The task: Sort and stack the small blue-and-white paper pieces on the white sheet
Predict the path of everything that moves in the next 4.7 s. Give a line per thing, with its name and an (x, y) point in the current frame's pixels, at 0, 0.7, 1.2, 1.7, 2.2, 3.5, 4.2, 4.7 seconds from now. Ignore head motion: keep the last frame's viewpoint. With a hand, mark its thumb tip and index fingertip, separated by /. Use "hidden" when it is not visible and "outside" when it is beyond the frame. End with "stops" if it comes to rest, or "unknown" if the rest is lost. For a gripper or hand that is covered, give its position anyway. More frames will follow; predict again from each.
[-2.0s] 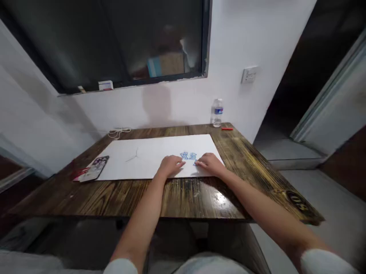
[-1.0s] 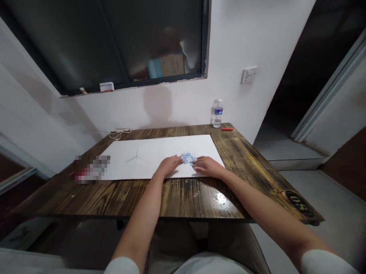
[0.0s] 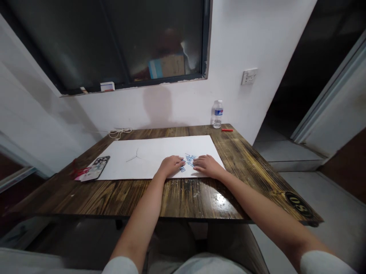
left hand: (186, 163)/(186, 163) (186, 164)/(187, 163) (187, 165)/(190, 158) (186, 163)/(194, 160) (188, 169)/(180, 173) (190, 168)/(193, 168) (185, 164)/(187, 159) (189, 167)/(193, 158)
right hand: (193, 169)/(191, 165) (194, 165)/(193, 166) (191, 183)/(182, 175) (192, 173)/(187, 164) (194, 169)/(191, 162) (192, 165)/(188, 160) (191, 180)/(184, 172) (191, 171)/(188, 159)

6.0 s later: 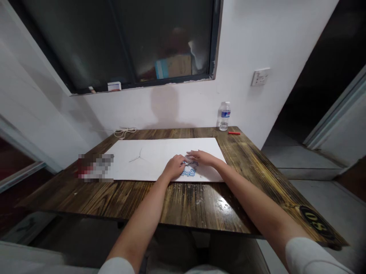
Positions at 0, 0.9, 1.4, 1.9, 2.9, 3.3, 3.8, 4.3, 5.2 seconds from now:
left hand: (186, 165)/(189, 164) (174, 160)/(178, 154) (185, 164)/(188, 158) (187, 163)/(188, 163) (195, 173)/(199, 173) (188, 161)/(189, 167) (187, 161)/(188, 156) (189, 166)/(194, 165) (190, 165)/(192, 164)
right hand: (190, 158)/(185, 157) (178, 170)/(173, 166) (188, 159)/(185, 157) (202, 171)/(195, 162) (199, 163)/(197, 160) (194, 168)/(189, 164) (189, 170)/(183, 166) (195, 157)/(195, 159) (192, 162)/(187, 156)

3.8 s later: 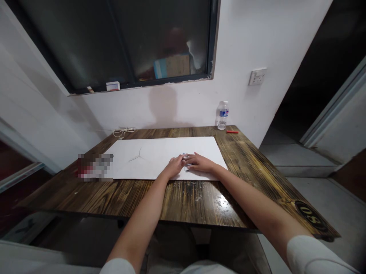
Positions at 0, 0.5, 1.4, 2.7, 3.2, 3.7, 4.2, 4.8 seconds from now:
left hand: (186, 160)/(187, 155) (188, 164)/(193, 163) (188, 163)/(191, 162) (192, 169)/(194, 170) (181, 159)/(183, 160) (177, 159)/(178, 160) (177, 160)/(182, 157) (180, 161)/(184, 161)
right hand: (187, 169)/(182, 165) (194, 156)/(193, 158) (191, 160)/(186, 155) (193, 158)/(192, 154) (194, 157)/(196, 151) (198, 150)/(200, 157) (200, 148)/(200, 155) (201, 149)/(199, 156)

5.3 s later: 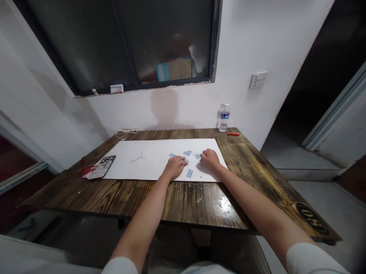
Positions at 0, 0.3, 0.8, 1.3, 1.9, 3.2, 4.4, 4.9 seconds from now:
blue-and-white striped paper piece: (172, 155) (172, 155) (172, 155) (172, 155) (177, 156) (178, 155) (181, 158) (181, 155)
blue-and-white striped paper piece: (172, 161) (172, 161) hidden hidden (181, 162) hidden (178, 165) (178, 165)
left hand: (183, 165)/(188, 164) (188, 171)/(195, 171) (182, 162)/(186, 160) (186, 167)/(190, 162) (183, 163)/(183, 160) (184, 162)/(184, 164) (183, 157)/(183, 158) (180, 155)/(180, 156)
right hand: (202, 155)/(201, 160) (200, 153)/(199, 158) (196, 155)/(194, 156) (193, 160)/(190, 156) (192, 163)/(189, 161) (192, 165)/(188, 161) (191, 164)/(187, 162) (185, 171)/(182, 168)

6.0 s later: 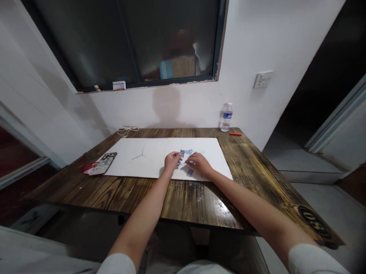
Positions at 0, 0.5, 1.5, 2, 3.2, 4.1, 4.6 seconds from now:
blue-and-white striped paper piece: (190, 173) (190, 173) (190, 173) (190, 172) (190, 173) (189, 164) (190, 155)
blue-and-white striped paper piece: (186, 162) (189, 156) (189, 156) (182, 152) stops
left hand: (182, 153)/(181, 155) (188, 155)/(186, 157) (191, 157)/(188, 158) (183, 153)/(181, 154) stops
right hand: (187, 163)/(185, 164) (191, 155)/(191, 156) (190, 157)/(192, 158) (187, 170)/(186, 169) (191, 176)/(189, 169) (188, 162)/(190, 162) (190, 154)/(192, 155)

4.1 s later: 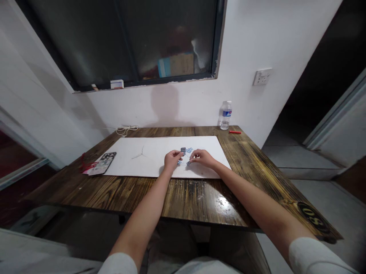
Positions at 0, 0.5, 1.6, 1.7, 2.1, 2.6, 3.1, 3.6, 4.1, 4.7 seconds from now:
blue-and-white striped paper piece: (189, 163) (190, 154) (189, 153) (189, 153) (186, 151) stops
right hand: (188, 161)/(190, 161) (190, 152)/(192, 154) (189, 154)/(192, 156) (189, 154)/(192, 156) (191, 152)/(192, 154) (193, 162)/(190, 157) (194, 162)/(190, 158) (193, 162)/(188, 160) (190, 156)/(190, 155) (191, 159)/(191, 161)

